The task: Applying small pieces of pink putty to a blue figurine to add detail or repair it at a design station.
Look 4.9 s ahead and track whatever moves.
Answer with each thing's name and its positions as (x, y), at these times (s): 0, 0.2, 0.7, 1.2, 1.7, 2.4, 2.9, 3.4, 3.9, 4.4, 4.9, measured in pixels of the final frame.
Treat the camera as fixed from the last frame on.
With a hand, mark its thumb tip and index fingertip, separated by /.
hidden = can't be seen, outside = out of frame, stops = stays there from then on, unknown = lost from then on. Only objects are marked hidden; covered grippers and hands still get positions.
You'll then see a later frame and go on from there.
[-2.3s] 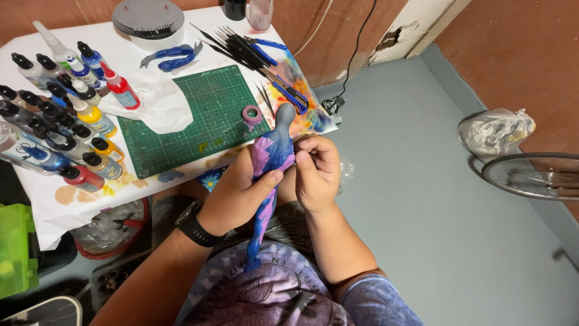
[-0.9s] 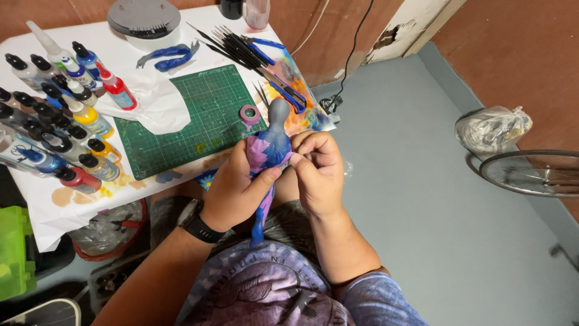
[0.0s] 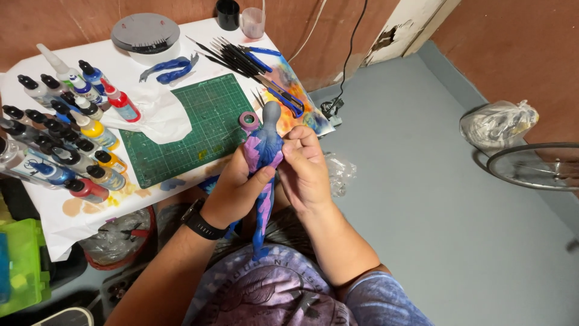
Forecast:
blue figurine with pink patches: (266, 163) (263, 162) (258, 168) (238, 152) (211, 112) (193, 114) (193, 114) (193, 114) (193, 114) (193, 114) (207, 116)
pink tape roll: (249, 120) (249, 120) (249, 120) (249, 120) (248, 120) (256, 150) (255, 154) (243, 157) (247, 166) (249, 141) (251, 121)
pink tape strip: hidden hidden hidden hidden hidden hidden hidden hidden hidden (276, 187) (296, 184)
left hand: (273, 164)/(266, 136) (274, 154)/(270, 127) (261, 153)/(260, 127) (240, 141)/(238, 128) (215, 105)/(205, 105) (255, 155)/(255, 140) (254, 167)/(251, 164) (247, 158)/(230, 168) (249, 172)/(237, 175) (254, 126)/(251, 127) (217, 118)/(200, 111)
right hand: (283, 145)/(292, 136) (289, 141)/(293, 134) (274, 146)/(291, 127) (279, 133)/(279, 123) (254, 131)/(253, 120) (264, 150)/(257, 143) (268, 149)/(270, 150) (298, 147)/(303, 136) (254, 176)/(256, 173) (280, 189)/(275, 184) (294, 183)/(292, 177)

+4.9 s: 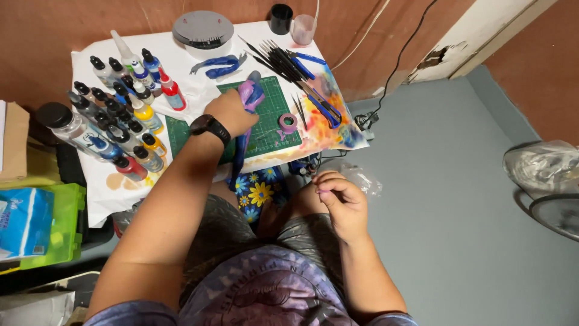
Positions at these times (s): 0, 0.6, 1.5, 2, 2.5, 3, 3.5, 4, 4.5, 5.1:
blue figurine with pink patches: (247, 112) (260, 182) (267, 187) (263, 188) (266, 187) (267, 183) stops
pink tape strip: (322, 192) (331, 200) (318, 201) (323, 191) (311, 188) stops
left hand: (254, 115)/(239, 106) (288, 192)/(273, 151) (302, 195)/(291, 161) (303, 191)/(291, 157) (309, 204)/(290, 154) (305, 194)/(288, 156) (306, 190)/(287, 153) (304, 191)/(285, 155) (303, 191)/(287, 158) (301, 190)/(288, 160)
right hand: (320, 191)/(319, 184) (333, 198)/(339, 182) (325, 201)/(336, 194) (319, 192)/(337, 181) (316, 188)/(319, 188) stops

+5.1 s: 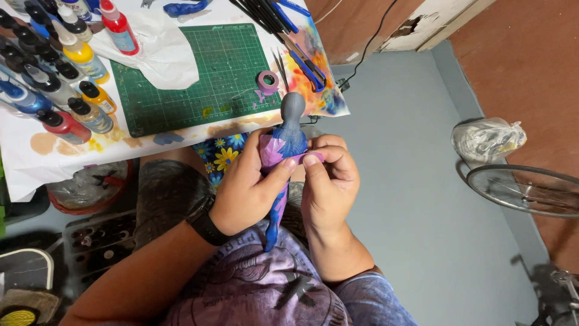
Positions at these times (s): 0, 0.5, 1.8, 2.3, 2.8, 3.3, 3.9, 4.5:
blue figurine with pink patches: (283, 156) (283, 157) (271, 158) (269, 160) (264, 159) (268, 160) (272, 159) (267, 166)
pink tape strip: (301, 158) (304, 161) (295, 162) (292, 162) (283, 162) (288, 159) (297, 149) (291, 163)
left hand: (291, 160)/(275, 125) (289, 163)/(273, 128) (275, 163)/(265, 131) (281, 157)/(269, 129) (271, 156)/(260, 138) (278, 162)/(264, 139) (283, 159)/(269, 129) (269, 173)/(268, 134)
right hand: (307, 156)/(311, 161) (304, 157)/(311, 164) (283, 164)/(302, 152) (295, 154)/(300, 152) (291, 153)/(294, 161) (294, 148)/(300, 157) (292, 146)/(305, 147) (307, 166)/(319, 152)

